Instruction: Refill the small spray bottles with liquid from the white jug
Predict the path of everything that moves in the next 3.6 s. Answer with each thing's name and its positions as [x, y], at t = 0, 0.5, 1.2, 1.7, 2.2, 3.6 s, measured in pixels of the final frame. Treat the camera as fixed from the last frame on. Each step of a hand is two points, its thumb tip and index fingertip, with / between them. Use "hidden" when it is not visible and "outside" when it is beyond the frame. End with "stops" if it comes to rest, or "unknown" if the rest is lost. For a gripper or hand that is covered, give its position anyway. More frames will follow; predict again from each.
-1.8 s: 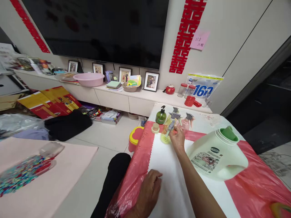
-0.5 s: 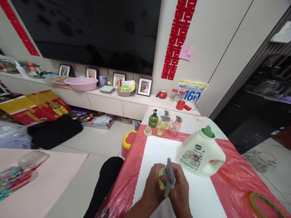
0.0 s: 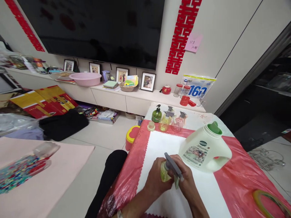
yellow spray bottle: [165, 172] [164, 172] [164, 172] [164, 171] [160, 147] [162, 148]
grey spray head with green trigger: [173, 167] [172, 165] [174, 170] [278, 181] [208, 192] [206, 192]
white jug with green spout: [205, 150] [205, 150] [205, 150] [205, 150] [205, 150] [208, 155]
left hand: [173, 178]/[168, 164] [173, 179]/[167, 162] [173, 180]/[169, 165] [170, 178]/[165, 161] [165, 152]/[159, 141] [166, 155]/[160, 141]
right hand: [168, 169]/[166, 157] [165, 170]/[165, 157] [168, 172]/[166, 162] [243, 171]/[243, 156] [215, 193]/[208, 184] [229, 154]/[229, 148]

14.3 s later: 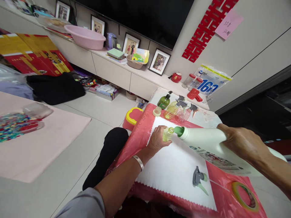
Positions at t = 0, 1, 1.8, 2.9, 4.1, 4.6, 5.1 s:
yellow spray bottle: [167, 134] [167, 135] [166, 134] [161, 132] [163, 145] [164, 145] [165, 147]
grey spray head with green trigger: [199, 177] [199, 177] [199, 177] [199, 177] [242, 169] [207, 141] [176, 142]
white jug with green spout: [218, 149] [219, 149] [212, 144] [201, 140] [221, 148] stops
left hand: [169, 141]/[167, 128] [169, 141]/[167, 128] [169, 142]/[165, 128] [167, 137]/[160, 125] [168, 156]/[163, 135] stops
right hand: [226, 142]/[223, 139] [226, 142]/[224, 139] [224, 140]/[221, 136] [210, 159]/[210, 154] [225, 163]/[226, 153] [197, 138]/[196, 129] [174, 142]/[170, 135]

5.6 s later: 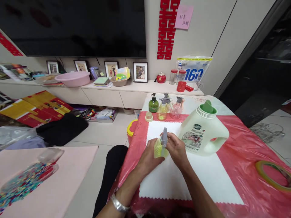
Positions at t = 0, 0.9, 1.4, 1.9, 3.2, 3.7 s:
left hand: [163, 158]/[161, 139] [164, 143]/[160, 138] [160, 141]/[160, 138] [158, 141]/[157, 138] [161, 142]/[159, 137] [161, 141]/[160, 137]

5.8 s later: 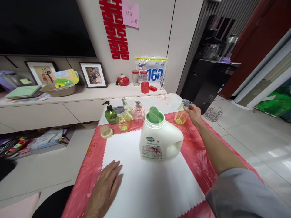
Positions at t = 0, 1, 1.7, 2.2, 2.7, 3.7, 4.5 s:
pink spray bottle: [139, 114] [139, 114] [139, 114] [142, 94] [140, 114] [134, 164] [132, 157]
left hand: [120, 177]/[121, 167] [117, 177]/[122, 169] [113, 178]/[120, 172] [111, 178]/[119, 172] [117, 176]/[123, 176] [139, 177]/[124, 156] [133, 170]/[125, 152]

